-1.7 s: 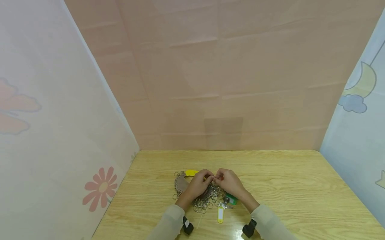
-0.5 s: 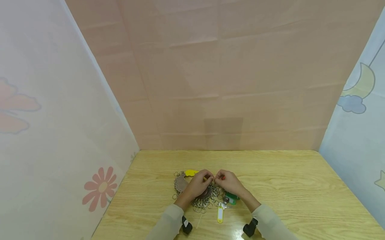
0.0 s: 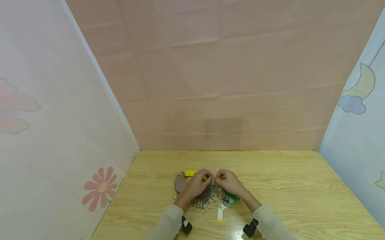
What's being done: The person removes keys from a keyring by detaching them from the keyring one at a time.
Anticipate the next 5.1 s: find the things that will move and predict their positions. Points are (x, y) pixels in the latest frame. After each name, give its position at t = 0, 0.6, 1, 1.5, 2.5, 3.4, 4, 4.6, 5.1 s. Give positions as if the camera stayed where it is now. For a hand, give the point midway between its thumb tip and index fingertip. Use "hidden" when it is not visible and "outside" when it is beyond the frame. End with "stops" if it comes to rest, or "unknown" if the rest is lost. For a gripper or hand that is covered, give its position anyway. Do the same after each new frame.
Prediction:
key with red tag: hidden hidden hidden hidden hidden (217, 180) (221, 178) (228, 174) (235, 172)
right hand: (218, 181) (218, 182) (218, 182) (219, 182) (219, 182) (221, 178) (225, 176) (232, 173) (240, 169)

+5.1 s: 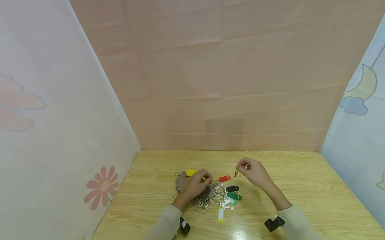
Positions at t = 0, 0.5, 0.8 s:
key with red tag: (236, 173) (246, 171) (255, 171)
right hand: (241, 169) (253, 167) (262, 167)

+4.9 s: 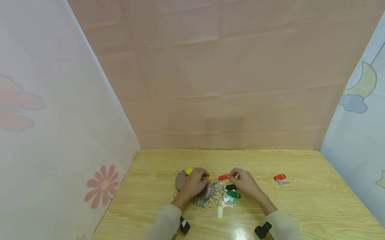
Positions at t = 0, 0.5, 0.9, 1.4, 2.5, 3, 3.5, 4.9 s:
left hand: (212, 179) (218, 182) (219, 183) (220, 184) (220, 184) (219, 184) (220, 183) (221, 181)
right hand: (232, 180) (226, 182) (223, 181) stops

